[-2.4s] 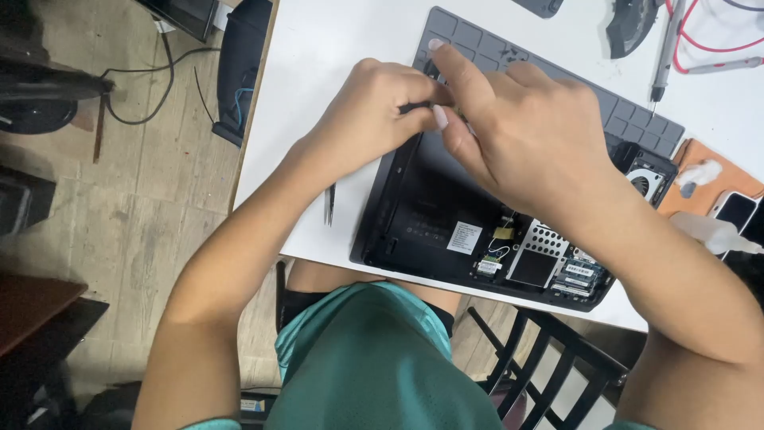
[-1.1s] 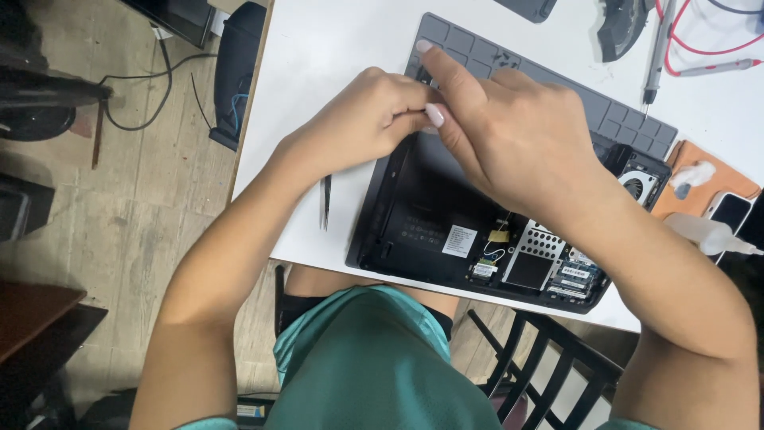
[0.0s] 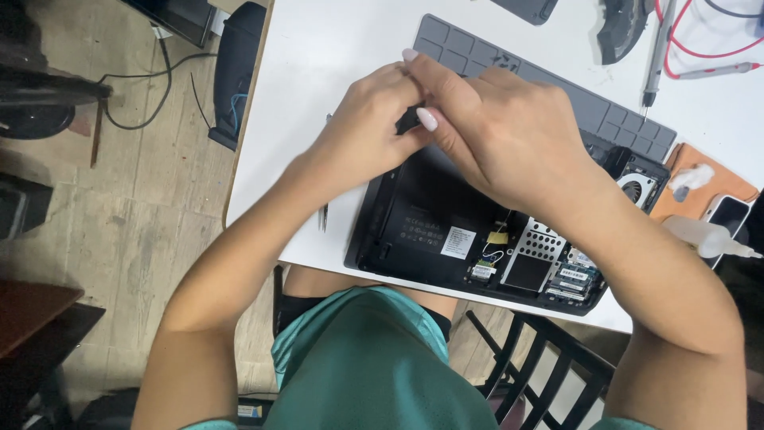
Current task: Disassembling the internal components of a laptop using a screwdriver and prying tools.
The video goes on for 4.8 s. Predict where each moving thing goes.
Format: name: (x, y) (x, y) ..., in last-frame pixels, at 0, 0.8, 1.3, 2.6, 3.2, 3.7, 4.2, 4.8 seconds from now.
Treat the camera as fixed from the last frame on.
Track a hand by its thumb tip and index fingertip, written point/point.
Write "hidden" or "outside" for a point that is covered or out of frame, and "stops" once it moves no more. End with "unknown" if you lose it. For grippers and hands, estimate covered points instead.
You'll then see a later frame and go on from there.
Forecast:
green precision screwdriver: hidden hidden (491, 106) (465, 126) (464, 135) (477, 126) (450, 116) (464, 142)
left hand: (440, 123)/(436, 100) (429, 123)/(423, 135) (413, 105)/(402, 90) (397, 113)/(392, 106) (404, 92)/(421, 83) (395, 82)/(416, 71) (395, 95)/(411, 73) (435, 182)/(448, 107)
right hand: (427, 114)/(419, 57) (436, 118)/(420, 67) (490, 106)/(510, 90) (458, 116)/(478, 126) (450, 145)/(456, 126) (472, 131)/(491, 119) (466, 132)/(465, 107) (457, 153)/(467, 135)

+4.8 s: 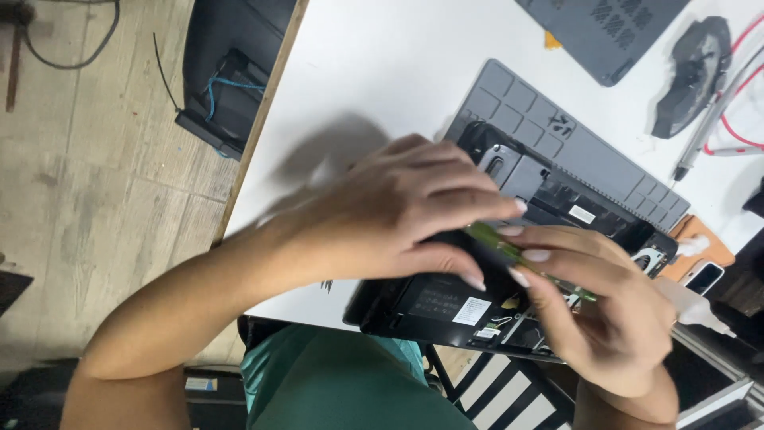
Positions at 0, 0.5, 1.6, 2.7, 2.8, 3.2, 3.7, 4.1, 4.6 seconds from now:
green precision screwdriver: (525, 259) (504, 321) (485, 302) stops
dark curved magnet chunk: (692, 76) (692, 76) (684, 124) (508, 214) (505, 212) (499, 207) (530, 199) (493, 207) (507, 198)
left hand: (474, 281)/(513, 211) (471, 301)/(477, 292) (472, 292)/(472, 278) (466, 283)/(484, 269) (465, 283)/(483, 269) (464, 279)/(493, 264) (462, 281)/(494, 265) (463, 284)/(490, 265) (465, 293)/(484, 263)
right hand: (517, 274)/(537, 263) (697, 103)/outside (669, 134)/(736, 91) (491, 230)/(506, 188) (486, 228)/(501, 186) (483, 222)/(495, 183) (504, 223)/(533, 176) (482, 224)/(487, 185) (487, 224)/(508, 174)

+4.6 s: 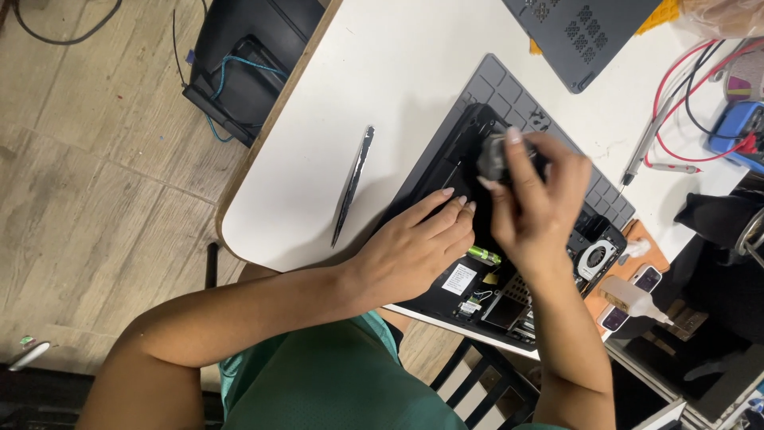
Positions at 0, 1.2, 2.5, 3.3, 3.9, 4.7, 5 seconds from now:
dark curved magnet chunk: (504, 159) (466, 162) (579, 189) (561, 273) (573, 262) (485, 172) (489, 182)
left hand: (463, 246)/(480, 220) (454, 244)/(478, 221) (464, 242)/(469, 236) (562, 222)/(579, 233) (532, 106)/(527, 97) (450, 249)/(450, 224) (446, 245)/(448, 226)
right hand: (487, 179)/(509, 131) (458, 178)/(462, 136) (597, 197)/(574, 153) (572, 280)/(553, 232) (585, 267)/(586, 221) (476, 189)/(494, 147) (481, 197)/(496, 157)

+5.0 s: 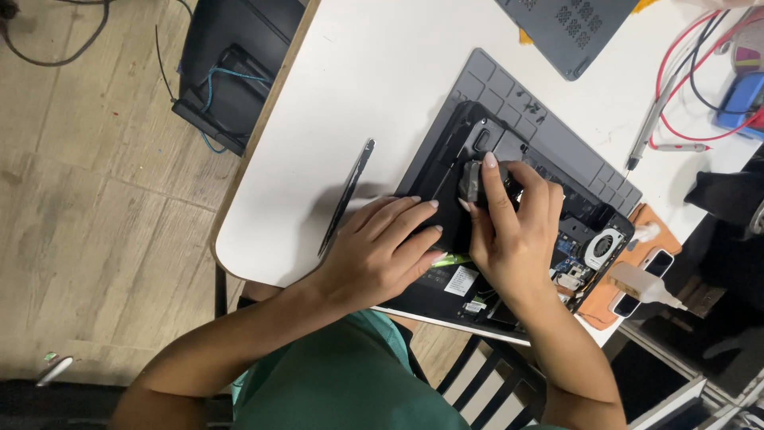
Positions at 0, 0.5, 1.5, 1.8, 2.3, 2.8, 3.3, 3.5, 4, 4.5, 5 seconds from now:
green precision screwdriver: (449, 259) (449, 259) (463, 257) (518, 140) (560, 171) (556, 189) (538, 195) (528, 194) (532, 185) (530, 199) (510, 180)
dark curved magnet chunk: (481, 182) (468, 167) (635, 58) (636, 59) (633, 92) stops
left hand: (441, 249)/(442, 229) (461, 267)/(461, 256) (459, 263)/(454, 247) (492, 175)/(500, 158) (527, 183)/(534, 161) (514, 185)/(527, 169) (511, 193)/(530, 177) (512, 194)/(517, 181) (520, 196)/(511, 164) (501, 115)/(501, 113) (505, 163)/(514, 146)
right hand: (474, 196)/(487, 156) (458, 185)/(471, 141) (623, 63)/(659, 34) (611, 62)/(668, 35) (552, 175)/(547, 162) (522, 187)/(540, 176) (514, 186)/(529, 180) (504, 191)/(517, 183) (529, 194)/(534, 180) (532, 208)/(545, 198) (543, 209)/(528, 187)

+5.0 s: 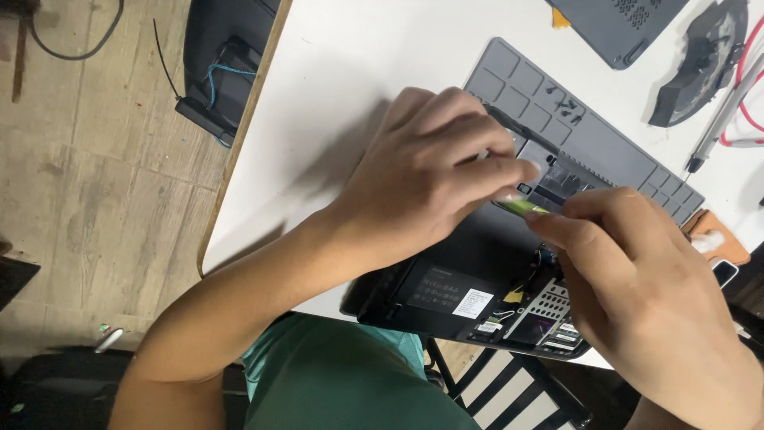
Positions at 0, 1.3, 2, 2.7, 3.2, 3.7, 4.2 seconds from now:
green precision screwdriver: (522, 207) (528, 212) (530, 218) (539, 216) (538, 209) (543, 206) (526, 212)
left hand: (517, 185)/(526, 168) (525, 222)/(534, 195) (530, 236)/(533, 198) (537, 227)/(527, 199) (526, 218)/(523, 194) (521, 213)/(526, 194) (527, 222)/(520, 194)
right hand: (563, 241)/(544, 215) (581, 256)/(555, 225) (521, 261)/(564, 211) (525, 245)/(568, 206) (534, 237)/(586, 188) (535, 246)/(572, 183) (518, 267)/(571, 198)

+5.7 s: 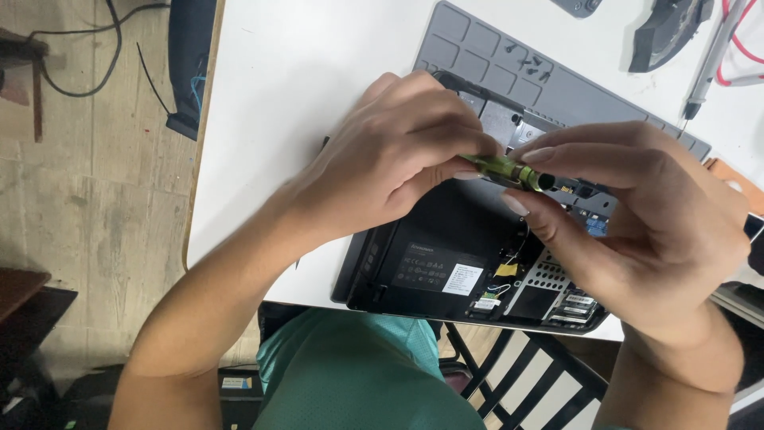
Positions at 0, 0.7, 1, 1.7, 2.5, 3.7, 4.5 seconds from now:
green precision screwdriver: (507, 171) (511, 172) (511, 169) (488, 171) (403, 66) (391, 59) (396, 61)
dark curved magnet chunk: (668, 32) (668, 32) (668, 32) (668, 32) outside (469, 153) (446, 171)
left hand: (478, 164)/(490, 159) (475, 162)/(488, 155) (475, 162)/(493, 151) (484, 192)/(483, 154) (424, 87)/(408, 89) (394, 76)/(379, 74) (399, 80)/(378, 80)
right hand: (512, 191)/(544, 161) (524, 192)/(552, 159) (524, 192)/(544, 157) (497, 202)/(510, 153) outside (469, 169)/(463, 131) (442, 185)/(441, 149)

